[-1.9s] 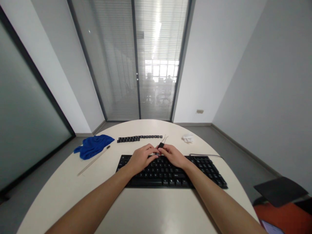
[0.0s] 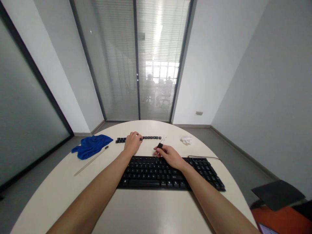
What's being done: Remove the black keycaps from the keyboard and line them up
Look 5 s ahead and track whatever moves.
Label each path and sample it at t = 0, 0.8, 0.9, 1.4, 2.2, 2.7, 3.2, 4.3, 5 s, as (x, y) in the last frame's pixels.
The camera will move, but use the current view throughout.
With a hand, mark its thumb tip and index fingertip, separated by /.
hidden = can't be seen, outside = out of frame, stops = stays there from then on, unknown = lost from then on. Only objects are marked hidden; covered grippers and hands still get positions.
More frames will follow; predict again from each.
black wire keycap puller: (160, 146) (160, 146) (160, 146) (162, 145) (157, 154) (161, 152) (160, 150) stops
left hand: (142, 141)/(142, 139) (141, 141)/(141, 139) (141, 141)/(141, 139) (142, 139)/(143, 135) (150, 158)/(152, 158) (153, 162)/(155, 160) (156, 164)/(156, 161) (155, 161)/(158, 159) (156, 161)/(156, 160)
right hand: (157, 149)/(154, 150) (157, 149)/(154, 150) (157, 149)/(154, 150) (158, 147)/(155, 150) (155, 158)/(161, 163) (159, 155)/(159, 155) (158, 150)/(159, 154) stops

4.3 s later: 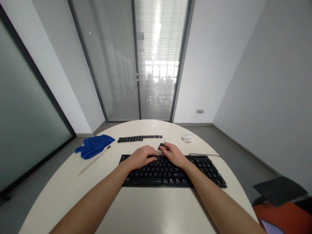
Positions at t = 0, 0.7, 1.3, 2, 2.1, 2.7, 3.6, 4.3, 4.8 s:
black wire keycap puller: (161, 147) (162, 146) (162, 148) (161, 148) (161, 148) (161, 148) (161, 148) (165, 147) (164, 153)
black keycap: (156, 157) (156, 155) (149, 135) (146, 136) (146, 137) (146, 139) stops
left hand: (157, 159)/(159, 157) (158, 159)/(158, 159) (150, 137)/(149, 136) (147, 138)/(147, 136) (147, 139)/(148, 137) (147, 140)/(147, 139) (145, 140)/(146, 138) (154, 147)/(155, 146) (159, 158)/(160, 156)
right hand: (160, 147)/(163, 153) (159, 148)/(162, 153) (160, 148)/(161, 153) (160, 149)/(162, 154) (160, 149)/(162, 154) (160, 149)/(162, 154) (160, 149)/(162, 154) (165, 149)/(166, 152) (164, 157)/(166, 159)

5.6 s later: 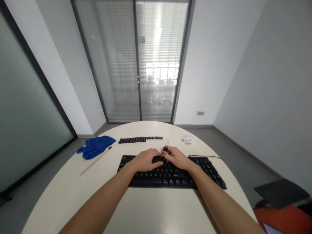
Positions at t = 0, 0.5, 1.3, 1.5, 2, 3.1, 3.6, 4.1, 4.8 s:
black keycap: hidden (163, 161) (160, 156) (160, 156) (161, 156) (152, 138) (150, 139) (149, 136) (148, 140)
left hand: (162, 164)/(162, 158) (162, 162)/(163, 160) (160, 159)/(162, 155) (160, 158)/(163, 156) (161, 159)/(163, 158) (153, 139)/(155, 137) (150, 142)/(152, 139) (150, 138)/(151, 136) (148, 142)/(149, 140)

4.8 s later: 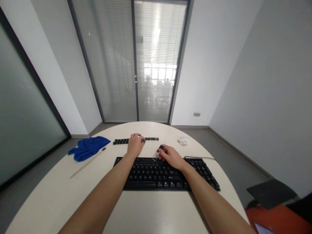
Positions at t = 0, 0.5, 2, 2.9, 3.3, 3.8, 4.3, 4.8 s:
black wire keycap puller: (161, 148) (161, 148) (163, 148) (158, 153) (159, 153) (159, 153) (157, 153) (156, 154)
left hand: (144, 143)/(145, 141) (143, 143)/(144, 141) (154, 162)/(156, 156) (148, 163)/(150, 159) stops
right hand: (158, 150)/(158, 153) (158, 150)/(158, 153) (161, 148)/(161, 156) (157, 156)/(158, 158) (158, 156)/(154, 154) (156, 152)/(155, 156) (155, 154)/(155, 158) (153, 156)/(153, 159)

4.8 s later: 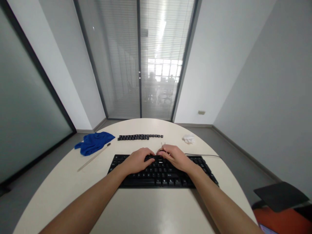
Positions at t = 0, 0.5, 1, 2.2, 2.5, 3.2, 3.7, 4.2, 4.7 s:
black keycap: hidden hidden hidden (160, 160) (160, 160) (155, 158) stops
right hand: (158, 153)/(158, 156) (157, 155)/(157, 158) (160, 153)/(165, 159) (161, 149)/(160, 158) (161, 149)/(160, 158) (157, 153)/(161, 160) (156, 154)/(156, 157) (158, 150)/(159, 154) (157, 152)/(159, 156)

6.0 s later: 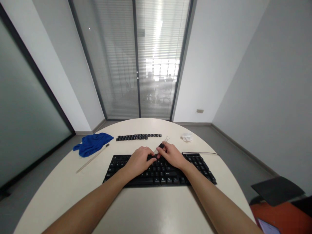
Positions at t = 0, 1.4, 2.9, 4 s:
black wire keycap puller: (161, 146) (170, 143) (170, 143) (168, 151)
black keycap: (154, 156) (149, 136) hidden (149, 138)
left hand: (156, 160)/(155, 159) (151, 138)/(150, 136) (158, 142)/(158, 141) (164, 165)/(162, 158)
right hand: (157, 148)/(159, 150) (165, 145)/(167, 150) (166, 146)/(166, 148) (162, 153)/(162, 157)

